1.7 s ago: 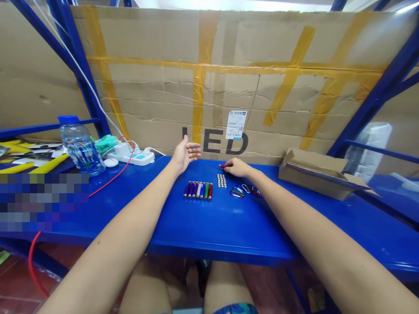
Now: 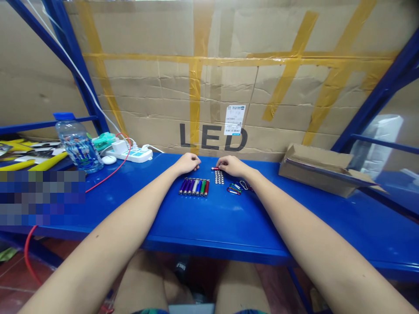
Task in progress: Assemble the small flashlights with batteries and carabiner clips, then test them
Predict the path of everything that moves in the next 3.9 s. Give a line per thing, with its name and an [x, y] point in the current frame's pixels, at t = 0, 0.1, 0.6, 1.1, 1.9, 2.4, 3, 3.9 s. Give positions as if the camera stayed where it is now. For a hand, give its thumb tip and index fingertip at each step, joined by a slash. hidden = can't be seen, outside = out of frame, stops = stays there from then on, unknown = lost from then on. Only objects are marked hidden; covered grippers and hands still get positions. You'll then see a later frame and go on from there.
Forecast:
red mini flashlight: [215, 168] [215, 168] [215, 168] [215, 168] [219, 168] [224, 167] stops
red mini flashlight: [207, 188] [207, 188] [207, 188] [207, 188] [207, 188] [216, 195] [251, 171] [247, 172]
left hand: [199, 162]/[201, 165] [199, 162]/[201, 165] [201, 163]/[202, 166] [201, 164]/[202, 166] [208, 178]/[206, 180] [208, 176]/[205, 177] [210, 168]/[222, 170] [212, 169]/[221, 172]
right hand: [220, 166]/[217, 168] [219, 166]/[216, 168] [219, 166]/[216, 168] [219, 166]/[216, 168] [206, 182]/[215, 187] [214, 194]/[220, 196] [247, 168]/[254, 172] [244, 170]/[250, 175]

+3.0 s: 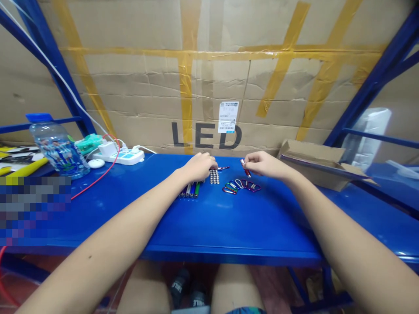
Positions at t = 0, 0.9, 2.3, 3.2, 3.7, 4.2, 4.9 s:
red mini flashlight: [246, 169] [241, 171] [229, 173] [232, 164] [236, 162] [236, 163] [232, 167]
left hand: [205, 168]/[217, 170] [206, 169]/[216, 171] [200, 169]/[198, 171] [227, 164]/[231, 167] [227, 166]/[232, 166] [207, 159]/[211, 161] [200, 173]/[200, 174]
right hand: [242, 167]/[249, 171] [239, 169]/[245, 174] [228, 175]/[227, 172] [231, 168]/[229, 164] [232, 166]/[230, 164] [234, 165]/[231, 164] [231, 171]/[228, 170]

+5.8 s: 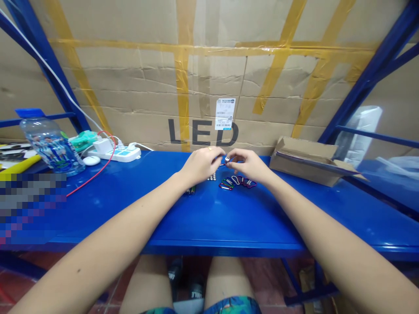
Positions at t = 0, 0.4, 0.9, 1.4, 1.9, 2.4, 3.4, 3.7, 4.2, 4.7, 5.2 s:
red mini flashlight: [231, 159] [230, 162] [227, 164] [227, 161] [225, 161] [209, 148] [216, 155] [214, 157] [219, 163] [222, 160] [221, 159]
small silver flashlight end cap: [200, 177] [200, 177] [200, 177] [200, 177] [200, 177] [200, 177] [224, 154] [222, 156] [223, 163] [225, 159] [226, 159]
left hand: [220, 157]/[225, 157] [201, 166]/[206, 167] [199, 172]/[200, 173] [225, 158]/[226, 161] [223, 160]/[226, 161] [206, 141]/[209, 141] [221, 158]/[223, 157] [222, 160]/[220, 160] [221, 162]/[220, 167] [223, 158]/[223, 164] [224, 160]/[224, 161]
right hand: [227, 165]/[227, 162] [226, 166]/[225, 164] [225, 169]/[223, 166] [229, 165]/[227, 164] [226, 166]/[226, 164] [222, 161]/[220, 162] [228, 152]/[227, 155] [225, 157]/[224, 160] [226, 162]/[226, 167] [224, 159]/[231, 167] [225, 160]/[234, 169]

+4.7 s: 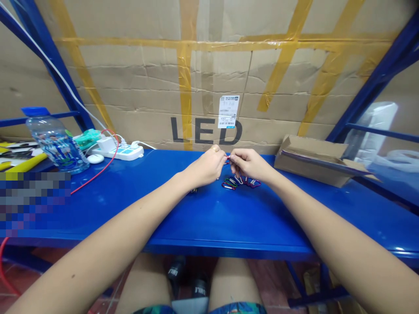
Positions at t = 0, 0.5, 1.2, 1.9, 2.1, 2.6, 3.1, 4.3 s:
red carabiner clip: [228, 186] [228, 186] [228, 186] [228, 186] [228, 186] [228, 186] [228, 186] [232, 157]
left hand: [226, 157]/[226, 163] [227, 159]/[227, 160] [227, 157]/[228, 158] [228, 158]/[228, 161] [227, 156]/[227, 163] [228, 161]/[227, 165] [226, 157]/[225, 160] [227, 155]/[218, 158]

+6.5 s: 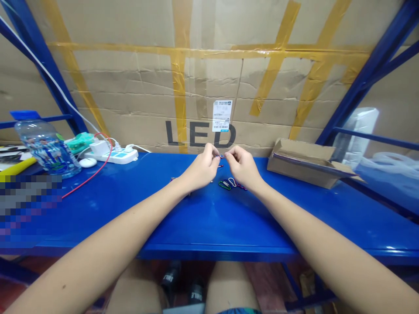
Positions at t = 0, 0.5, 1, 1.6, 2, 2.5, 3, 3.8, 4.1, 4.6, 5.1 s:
left hand: [218, 157]/[218, 156] [219, 158]/[217, 159] [213, 153]/[215, 154] [212, 140]/[220, 144] [193, 129]/[214, 141] [194, 131]/[214, 144] [195, 132]/[214, 146] [193, 131]/[214, 145] [195, 131]/[214, 146] [195, 132]/[214, 146] [187, 128]/[207, 141]
right hand: [225, 154]/[228, 160] [225, 153]/[228, 160] [222, 155]/[216, 160] [221, 164]/[223, 171] [221, 165]/[222, 172] [221, 165]/[221, 172] [223, 162]/[223, 170] [222, 165]/[221, 171] [222, 163]/[222, 169] [225, 161]/[224, 168] [222, 157]/[221, 164]

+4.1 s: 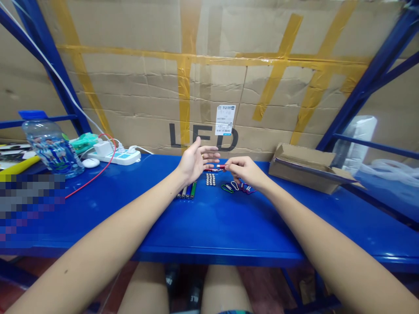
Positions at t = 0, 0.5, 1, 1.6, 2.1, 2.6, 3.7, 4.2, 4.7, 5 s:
red mini flashlight: [221, 167] [223, 163] [222, 161] [207, 167] [210, 167] [210, 167] [206, 167] stops
left hand: [200, 134]/[218, 149] [200, 135]/[218, 150] [193, 131]/[211, 145] [192, 153]/[191, 159] [206, 165]/[208, 166] [204, 168]/[208, 168] [196, 164]/[198, 166] [203, 169]/[206, 170] [203, 168]/[205, 169] [200, 165]/[202, 167]
right hand: [226, 166]/[226, 172] [229, 164]/[228, 171] [225, 160]/[224, 167] [210, 165]/[208, 168] [214, 165]/[210, 167] [219, 166]/[214, 165] [224, 164]/[218, 165] [216, 169]/[211, 171] [217, 169]/[211, 170] [214, 166]/[209, 169]

